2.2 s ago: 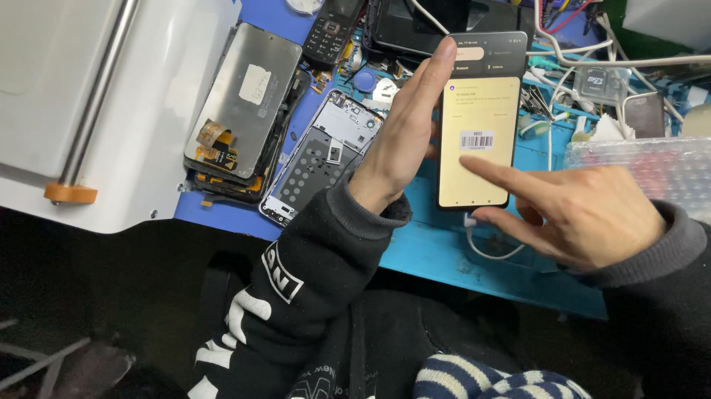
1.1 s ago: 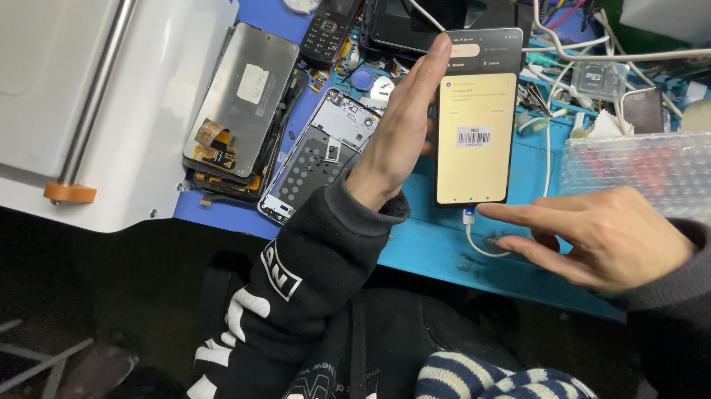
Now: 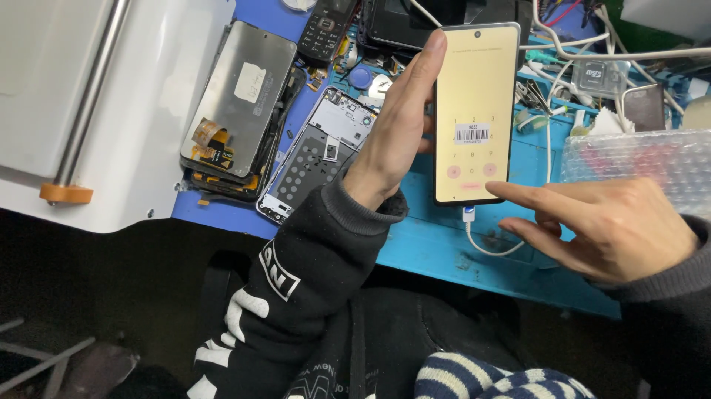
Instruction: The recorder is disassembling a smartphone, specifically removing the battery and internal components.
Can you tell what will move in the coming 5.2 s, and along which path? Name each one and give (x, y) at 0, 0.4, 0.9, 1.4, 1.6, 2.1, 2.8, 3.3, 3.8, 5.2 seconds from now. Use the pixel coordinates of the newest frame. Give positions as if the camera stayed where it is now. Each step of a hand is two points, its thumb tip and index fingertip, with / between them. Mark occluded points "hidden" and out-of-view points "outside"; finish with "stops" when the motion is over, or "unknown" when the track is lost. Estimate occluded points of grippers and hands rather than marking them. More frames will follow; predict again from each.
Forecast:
right hand: (512, 232)/(488, 182) (500, 232)/(474, 189) (478, 243)/(448, 194) (489, 241)/(456, 192) (481, 245)/(446, 200) (499, 231)/(473, 190) (526, 167)/(520, 108) (504, 224)/(478, 175) (498, 232)/(469, 196) (508, 220)/(482, 173)

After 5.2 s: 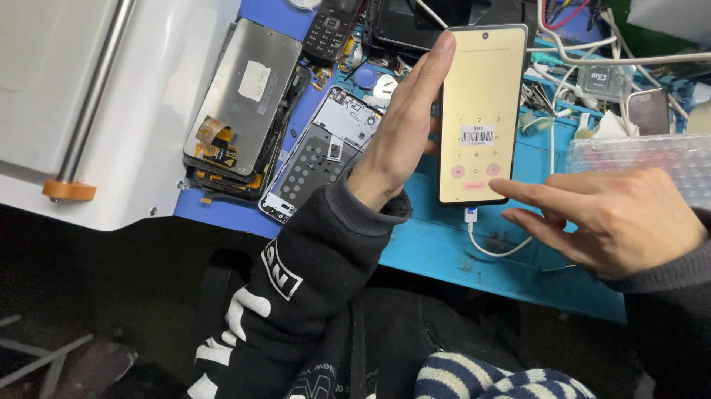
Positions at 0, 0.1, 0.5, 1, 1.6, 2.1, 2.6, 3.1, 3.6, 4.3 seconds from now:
right hand: (512, 223)/(487, 175) (516, 226)/(491, 180) (520, 218)/(493, 173) (527, 208)/(504, 161) (521, 223)/(491, 179) (528, 190)/(508, 142) (524, 205)/(496, 154) (528, 231)/(491, 183) (528, 225)/(494, 181) (526, 223)/(498, 185)

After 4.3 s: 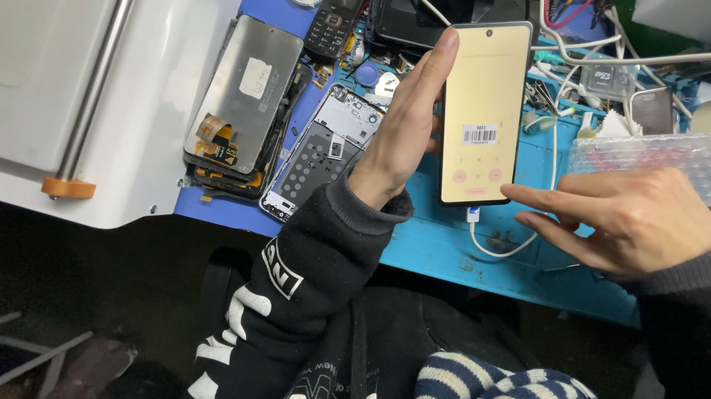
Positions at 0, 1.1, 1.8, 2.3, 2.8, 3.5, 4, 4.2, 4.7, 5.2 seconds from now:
left hand: (439, 38)/(468, 42) (443, 43)/(470, 41) (438, 50)/(473, 46) (441, 50)/(477, 49) stops
right hand: (528, 223)/(500, 184) (507, 232)/(471, 180) (476, 225)/(447, 166) (473, 231)/(442, 174) (497, 234)/(466, 184) (530, 209)/(508, 157) (522, 210)/(494, 149) (496, 221)/(462, 156) (478, 216)/(444, 146) (526, 171)/(522, 86)

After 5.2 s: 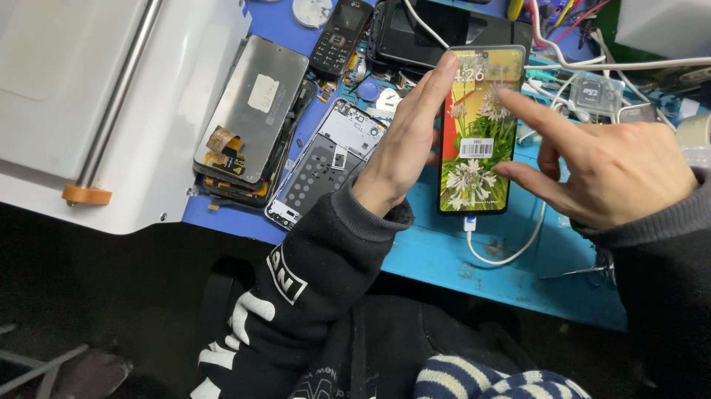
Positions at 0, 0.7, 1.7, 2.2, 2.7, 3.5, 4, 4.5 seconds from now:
right hand: (519, 178)/(512, 98) (510, 146)/(527, 53) (517, 140)/(530, 56) (520, 202)/(503, 139) (516, 199)/(498, 134) (515, 142)/(525, 47) (474, 139)/(474, 48) (466, 195)/(458, 114)

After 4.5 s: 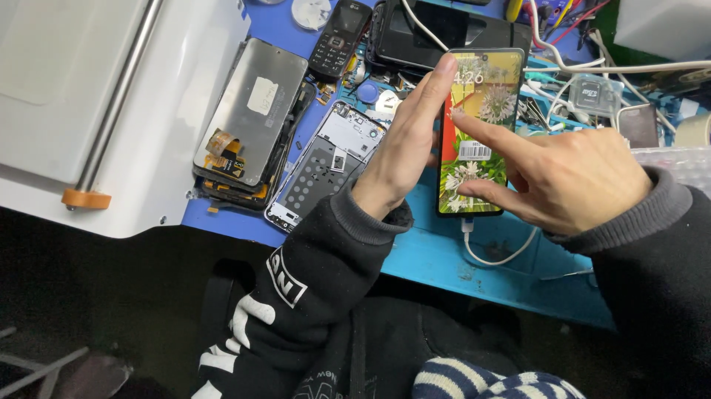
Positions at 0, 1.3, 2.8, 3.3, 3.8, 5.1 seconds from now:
left hand: (435, 68)/(469, 62) (438, 71)/(468, 64) (441, 69)/(476, 68) (442, 68)/(477, 73) (454, 69)/(479, 67) (464, 89)/(471, 78)
right hand: (466, 196)/(457, 115) (477, 221)/(460, 147) (520, 183)/(544, 83) (506, 217)/(490, 172) (522, 160)/(546, 87) (512, 166)/(513, 110)

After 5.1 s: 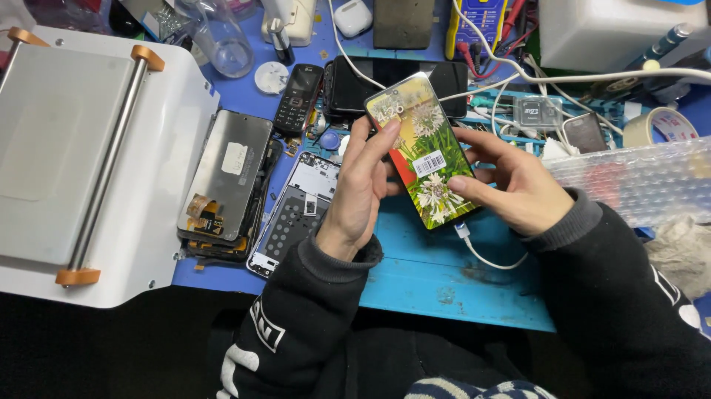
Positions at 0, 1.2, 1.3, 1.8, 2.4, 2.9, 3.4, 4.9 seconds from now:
smartphone with barcode sticker and open back: (424, 151) (388, 159) (392, 159) (405, 152) (418, 161) (401, 151) (410, 160) (439, 179)
left hand: (387, 127)/(398, 115) (415, 151)/(381, 109) (421, 153)/(382, 99) (443, 190)/(401, 102) (456, 215)/(418, 122) (441, 196)/(402, 114) (430, 175)/(395, 113) (468, 237)/(429, 153)
right hand: (455, 184)/(450, 134) (433, 212)/(423, 167) (437, 211)/(427, 168) (462, 197)/(442, 171) (478, 179)/(472, 161) (461, 189)/(447, 163) (447, 166)/(436, 141) (498, 161)/(515, 121)

